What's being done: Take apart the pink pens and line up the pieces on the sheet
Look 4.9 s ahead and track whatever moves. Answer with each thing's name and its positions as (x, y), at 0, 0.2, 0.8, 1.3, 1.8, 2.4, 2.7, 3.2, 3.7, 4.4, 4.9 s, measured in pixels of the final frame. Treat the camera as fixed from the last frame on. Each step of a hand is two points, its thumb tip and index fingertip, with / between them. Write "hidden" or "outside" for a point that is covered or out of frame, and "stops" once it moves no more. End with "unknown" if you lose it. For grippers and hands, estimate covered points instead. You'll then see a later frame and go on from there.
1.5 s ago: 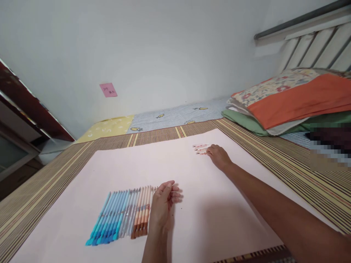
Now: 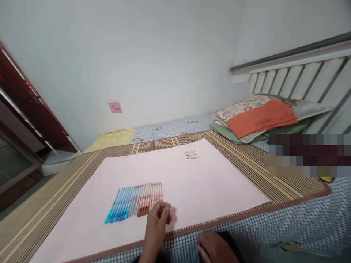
pink pen: (161, 191) (161, 191) (161, 191) (161, 191) (161, 191) (163, 195) (165, 194) (174, 194) (180, 186) (185, 179) (184, 180)
left hand: (169, 206)/(169, 212) (156, 252)/(157, 258) outside outside outside outside outside outside (160, 236)/(163, 239) (175, 184)/(174, 183) (176, 185)/(175, 183)
right hand: (204, 244)/(201, 248) (203, 245)/(200, 252) (200, 242)/(200, 249) (199, 238)/(198, 241) (165, 214)/(161, 208) (166, 209)/(163, 202) (170, 204)/(167, 199) (185, 191)/(185, 191) (193, 187)/(193, 187) (186, 175)/(185, 177) (181, 177)/(182, 182)

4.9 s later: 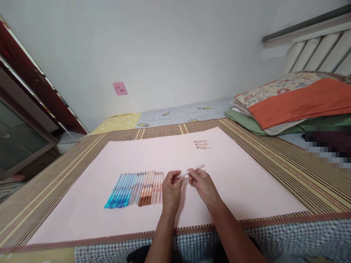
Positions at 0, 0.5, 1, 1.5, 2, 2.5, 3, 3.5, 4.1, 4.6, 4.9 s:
pink pen: (191, 171) (191, 171) (190, 171) (190, 171) (189, 170) (190, 171) (194, 168) (205, 169) (195, 170) (205, 167) (193, 170)
left hand: (182, 177)/(181, 174) (181, 174)/(183, 178) (184, 174)/(181, 173) (183, 174)/(181, 177) (179, 171)/(180, 179) (177, 170)/(180, 179) (183, 176)/(180, 176) (180, 175)/(176, 173) (182, 176)/(178, 175) (179, 175)/(176, 172) (184, 178)/(180, 172)
right hand: (189, 169)/(189, 174) (187, 169)/(189, 174) (187, 169)/(189, 176) (187, 169)/(188, 175) (187, 169)/(187, 175) (186, 169)/(186, 174) (191, 167)/(191, 171) (197, 167)/(200, 166) (192, 166)/(193, 169) (202, 163)/(202, 167) (192, 166)/(192, 170)

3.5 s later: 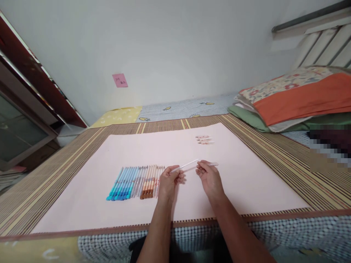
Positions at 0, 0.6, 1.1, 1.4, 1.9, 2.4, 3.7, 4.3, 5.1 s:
pink pen: (207, 164) (198, 165) (207, 163) (196, 165) (194, 166) (191, 166) (192, 170) (201, 164) (208, 147)
white pen refill: (184, 166) (184, 169) (181, 169) (184, 169) (183, 168) (182, 168) (182, 170) (188, 172) (191, 171)
small pink pen cap: hidden hidden hidden hidden hidden hidden (202, 167) (217, 162) hidden
left hand: (182, 169)/(178, 167) (184, 170)/(180, 169) (181, 169)/(178, 166) (187, 172)/(182, 167) (186, 170)/(182, 166) (186, 169)/(182, 166) (186, 170)/(184, 169) (185, 170)/(181, 171) (188, 169)/(184, 171)
right hand: (200, 162)/(202, 161) (195, 161)/(195, 164) (205, 158)/(204, 162) (195, 161)/(194, 165) (192, 162)/(191, 165) (190, 163)/(190, 165) (189, 167)/(190, 170) (203, 159)/(203, 161) (211, 146)/(211, 149)

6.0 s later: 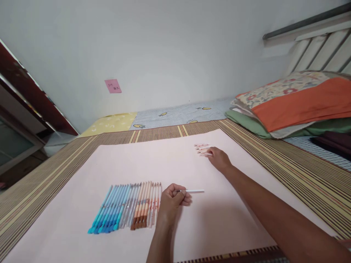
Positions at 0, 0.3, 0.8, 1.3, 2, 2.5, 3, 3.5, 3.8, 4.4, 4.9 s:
white pen refill: (192, 191) (192, 191) (192, 191) (191, 191) (208, 159) (207, 157) stops
small pink pen cap: hidden hidden hidden hidden hidden hidden hidden (218, 154) (219, 162) (216, 161) (210, 157)
right hand: (207, 155)/(208, 155) (208, 155)/(208, 156) (208, 155)/(209, 155) (198, 192)/(196, 192) (213, 158)/(213, 161) (211, 154)/(213, 158) (210, 154)/(212, 156) (216, 153)/(218, 160) (216, 153)/(218, 159) (220, 160)/(218, 163) (212, 156)/(211, 159)

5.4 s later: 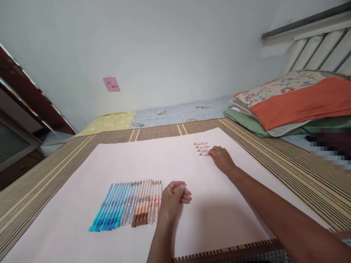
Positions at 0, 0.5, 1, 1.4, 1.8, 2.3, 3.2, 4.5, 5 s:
right hand: (210, 154)/(209, 156) (210, 153)/(209, 156) (212, 155)/(212, 157) (212, 154)/(213, 156) (214, 153)/(213, 156) (216, 156)/(214, 157) (217, 157)/(215, 158) (214, 155)/(212, 155) (213, 155)/(211, 155)

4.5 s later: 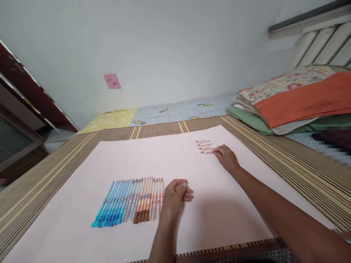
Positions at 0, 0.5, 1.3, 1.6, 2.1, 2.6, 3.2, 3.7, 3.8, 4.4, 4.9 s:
pink pen: (162, 197) (162, 197) (162, 197) (162, 197) (162, 197) (162, 197) (167, 197) (179, 180) (184, 182) (185, 175) (185, 174)
left hand: (189, 181)/(187, 183) (189, 181)/(187, 183) (189, 181)/(187, 183) (189, 181)/(187, 183) (156, 176)/(155, 176) (126, 184)/(125, 185) (129, 184)/(128, 183) (151, 177)/(151, 177) (155, 176)/(155, 177) (180, 185)/(179, 185) (179, 182)/(180, 183)
right hand: (216, 153)/(214, 153) (215, 152)/(213, 153) (214, 153)/(215, 155) (214, 153)/(214, 155) (214, 159)/(213, 161) (174, 206)/(174, 202) (171, 214)/(166, 205) (186, 180)/(187, 184) (188, 173)/(191, 179) (187, 168)/(188, 175) (181, 172)/(184, 178)

